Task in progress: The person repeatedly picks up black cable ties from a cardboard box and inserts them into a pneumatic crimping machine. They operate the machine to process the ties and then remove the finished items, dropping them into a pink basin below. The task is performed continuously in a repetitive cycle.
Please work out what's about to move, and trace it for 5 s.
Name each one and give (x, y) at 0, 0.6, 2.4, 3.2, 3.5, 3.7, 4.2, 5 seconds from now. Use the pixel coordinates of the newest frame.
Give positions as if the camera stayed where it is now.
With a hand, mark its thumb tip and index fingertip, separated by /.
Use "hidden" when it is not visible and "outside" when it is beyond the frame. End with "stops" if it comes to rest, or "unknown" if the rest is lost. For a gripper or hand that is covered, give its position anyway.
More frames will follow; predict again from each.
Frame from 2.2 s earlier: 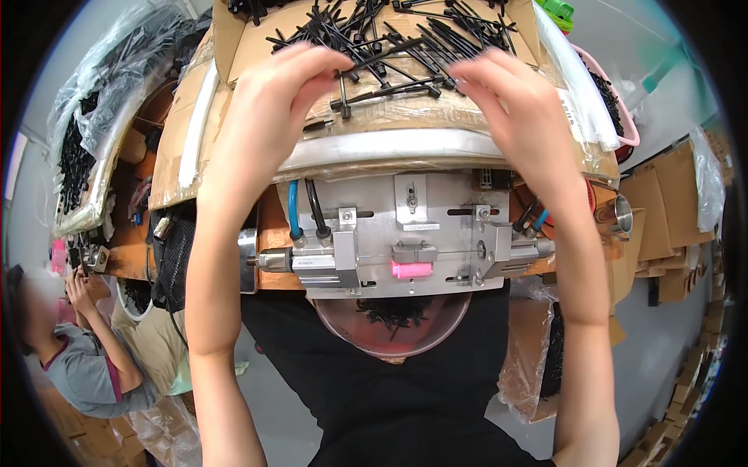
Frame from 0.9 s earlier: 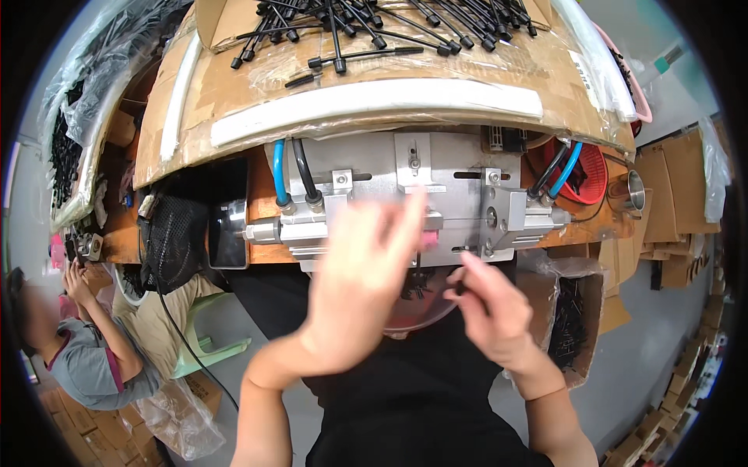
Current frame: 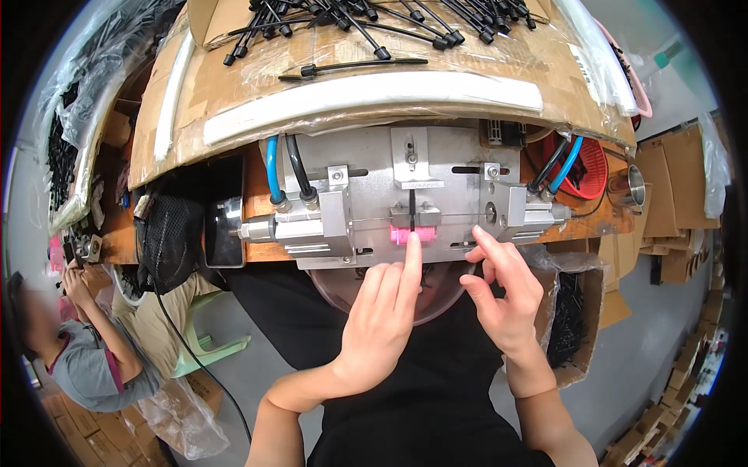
black cable tie: (413, 228) (415, 211) hidden hidden hidden hidden hidden hidden
black cable tie: (363, 63) (363, 63) (363, 63) (421, 229) (418, 222) (420, 245) hidden hidden
black cable tie: (407, 33) (407, 33) (407, 33) (424, 26) (559, 70) (471, 221) (419, 228) hidden
black cable tie: hidden hidden hidden hidden hidden hidden (351, 27) (311, 111)
left hand: (405, 294)/(415, 239) (396, 261)/(428, 205) (350, 190)/(375, 140) (403, 290)/(417, 237) (409, 279)/(424, 226) (367, 83)/(375, 52) (330, 35)/(340, 19) (304, 205)/(318, 176)
right hand: (452, 279)/(472, 228) (492, 237)/(505, 199) (437, 285)/(448, 247) (442, 39)/(431, 18) (528, 143)/(536, 105) (442, 279)/(452, 248) (414, 286)/(414, 235) (549, 71)/(537, 50)

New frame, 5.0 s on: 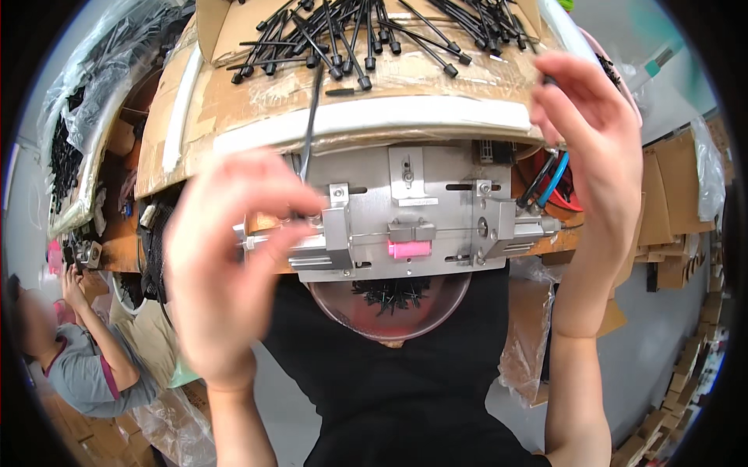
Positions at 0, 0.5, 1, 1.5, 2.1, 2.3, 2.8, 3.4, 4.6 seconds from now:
black cable tie: (310, 134) (410, 241) (413, 263) hidden hidden hidden hidden hidden hidden
black cable tie: (535, 56) (593, 140) (432, 255) (408, 248) hidden hidden hidden hidden hidden
black cable tie: hidden hidden hidden (369, 126) (410, 239) (410, 244) (410, 244) hidden hidden
black cable tie: hidden hidden hidden (419, 54) (419, 54) (417, 52) (530, 27) (594, 136) hidden
black cable tie: hidden hidden hidden hidden (360, 40) (360, 40) (334, 32) (409, 239) hidden
left hand: (304, 224)/(317, 196) (396, 301)/(414, 248) (364, 124)/(367, 78) (374, 234)/(380, 171) (407, 298)/(413, 247) (377, 183)/(390, 127) (334, 75)/(335, 55) (393, 296)/(412, 242) (405, 302)/(409, 256)
right hand: (534, 89)/(523, 69) (589, 203)/(597, 172) (426, 297)/(428, 261) (453, 192)/(463, 143) (472, 62)/(480, 52) (450, 68)/(451, 49) (562, 62)/(531, 46) (607, 211)/(601, 180) (465, 60)/(450, 35)

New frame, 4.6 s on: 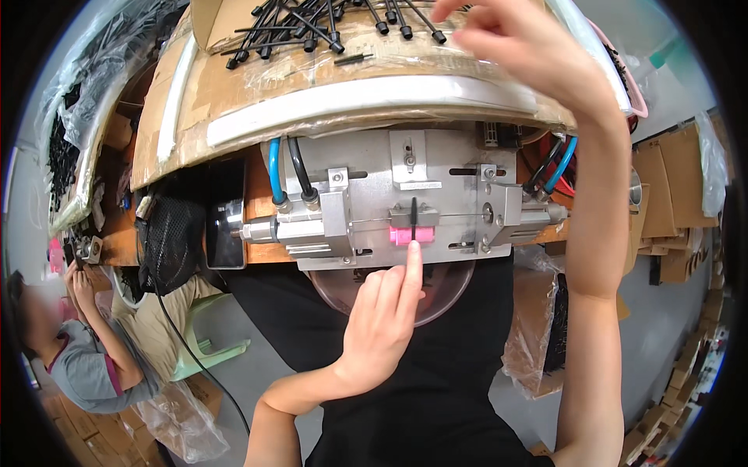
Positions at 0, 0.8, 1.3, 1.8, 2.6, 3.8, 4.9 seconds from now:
black cable tie: hidden hidden hidden (456, 4) (523, 9) (415, 231) (421, 235)
black cable tie: hidden hidden hidden (393, 24) (386, 38) (337, 241) (311, 253)
left hand: (407, 289)/(412, 241) (417, 34)/(407, 25) (400, 285)/(412, 235) (407, 265)/(420, 210) (374, 76)/(377, 60) (359, 283)/(331, 235) (339, 293)/(334, 278)
right hand: (467, 44)/(452, 20) (407, 278)/(414, 244) (418, 20)/(413, 6) (487, 26)/(483, 13) (544, 42)/(524, 28) (407, 276)/(413, 231) (409, 286)/(421, 246)

